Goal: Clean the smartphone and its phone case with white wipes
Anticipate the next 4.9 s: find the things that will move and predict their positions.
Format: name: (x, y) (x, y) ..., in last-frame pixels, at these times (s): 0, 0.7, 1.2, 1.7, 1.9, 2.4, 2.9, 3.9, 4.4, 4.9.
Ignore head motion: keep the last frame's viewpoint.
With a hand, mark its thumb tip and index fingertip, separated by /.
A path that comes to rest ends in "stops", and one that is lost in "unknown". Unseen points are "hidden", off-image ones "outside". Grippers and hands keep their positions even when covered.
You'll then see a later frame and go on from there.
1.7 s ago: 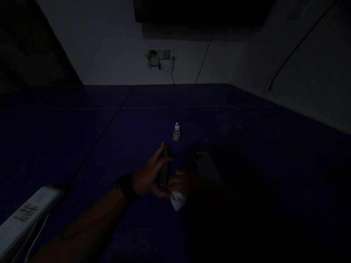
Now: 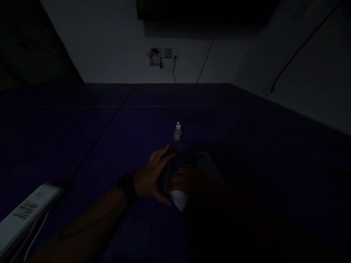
patterned phone case: (168, 172) (167, 175) (167, 174) (167, 174) (167, 174) (167, 174) (168, 174) (168, 174) (166, 171) (161, 168)
white wipe: (179, 198) (177, 180) (176, 179) (176, 180) (178, 183) (176, 179) stops
left hand: (170, 213)/(175, 154) (169, 210)/(174, 154) (169, 209)/(173, 154) (168, 210)/(173, 154) (168, 210)/(173, 153) (168, 211)/(174, 154) (168, 210)/(173, 154) (168, 210)/(173, 154) (166, 212)/(172, 153) (150, 189)/(168, 151)
right hand: (176, 190)/(168, 189) (176, 175)/(170, 174) (176, 173)/(170, 173) (176, 175)/(170, 176) (177, 174)/(169, 175) (177, 171)/(170, 172) (177, 171)/(170, 171) (178, 172)/(169, 172) (181, 176)/(168, 174) (173, 180)/(166, 176)

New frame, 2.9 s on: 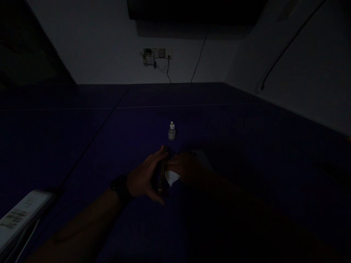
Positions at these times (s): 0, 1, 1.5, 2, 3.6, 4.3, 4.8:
patterned phone case: (162, 174) (162, 174) (160, 171) (154, 168) (156, 163) (153, 165) (156, 166)
left hand: (163, 209)/(167, 153) (163, 209)/(167, 153) (160, 211)/(165, 153) (143, 190)/(161, 151) (164, 183)/(164, 160) (157, 188)/(162, 168) (155, 174)/(162, 164)
right hand: (172, 170)/(165, 171) (173, 171)/(164, 172) (176, 176)/(163, 174) (167, 179)/(160, 176) unknown

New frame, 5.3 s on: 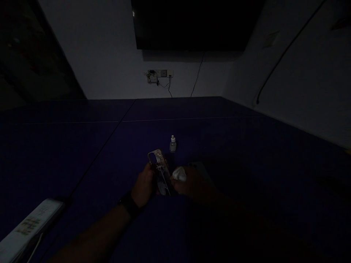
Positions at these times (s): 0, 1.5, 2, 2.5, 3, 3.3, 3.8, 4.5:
patterned phone case: (161, 172) (167, 185) stops
left hand: (153, 168)/(161, 166) (158, 167)/(156, 169) (171, 205)/(162, 157) (168, 220)/(162, 162) (167, 220)/(163, 162) (166, 220)/(163, 162) (165, 213)/(163, 163) (165, 212)/(160, 163)
right hand: (171, 185)/(173, 185) (184, 176)/(182, 175) (182, 174)/(171, 170) stops

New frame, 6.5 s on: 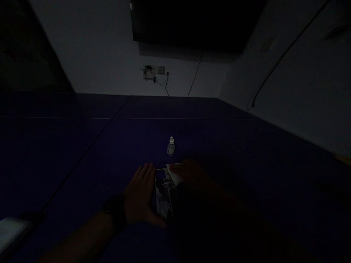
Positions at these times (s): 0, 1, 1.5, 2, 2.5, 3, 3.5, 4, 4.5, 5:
white wipe: (175, 175) (162, 172) (160, 176) (161, 183) (166, 181) (172, 178) (168, 181) (167, 174) (169, 184) (167, 175)
right hand: (181, 177)/(167, 170) (171, 172)/(159, 169) (165, 176)/(155, 171) (162, 184)/(155, 177) (172, 184)/(162, 181) (173, 185)/(160, 183) (175, 181)/(162, 178) (173, 178)/(165, 172) (172, 183)/(166, 179) (172, 179)/(166, 175)

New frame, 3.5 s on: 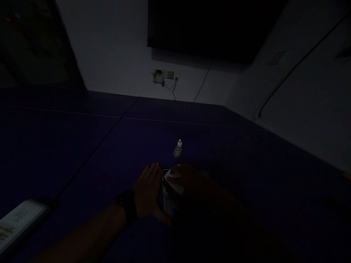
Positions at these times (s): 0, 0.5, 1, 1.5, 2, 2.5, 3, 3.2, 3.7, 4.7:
white wipe: (174, 181) (173, 175) (175, 185) (173, 176) (172, 184) (179, 180) (168, 183) (164, 181) (167, 185) (184, 168)
right hand: (181, 183)/(168, 178) (179, 179)/(171, 173) (177, 184)/(172, 179) (178, 180)/(172, 176) (179, 185)/(166, 181) (181, 184)/(169, 184) (173, 185)/(163, 177) (169, 185)/(163, 176) (169, 184)/(163, 178) (192, 167)/(180, 159)

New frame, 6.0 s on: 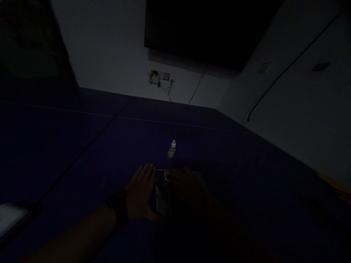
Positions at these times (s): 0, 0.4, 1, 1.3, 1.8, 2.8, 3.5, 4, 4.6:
left hand: (162, 219)/(157, 171) (162, 219)/(158, 171) (161, 220)/(157, 171) (161, 219)/(158, 170) (162, 220)/(157, 170) (163, 228)/(157, 170) unknown

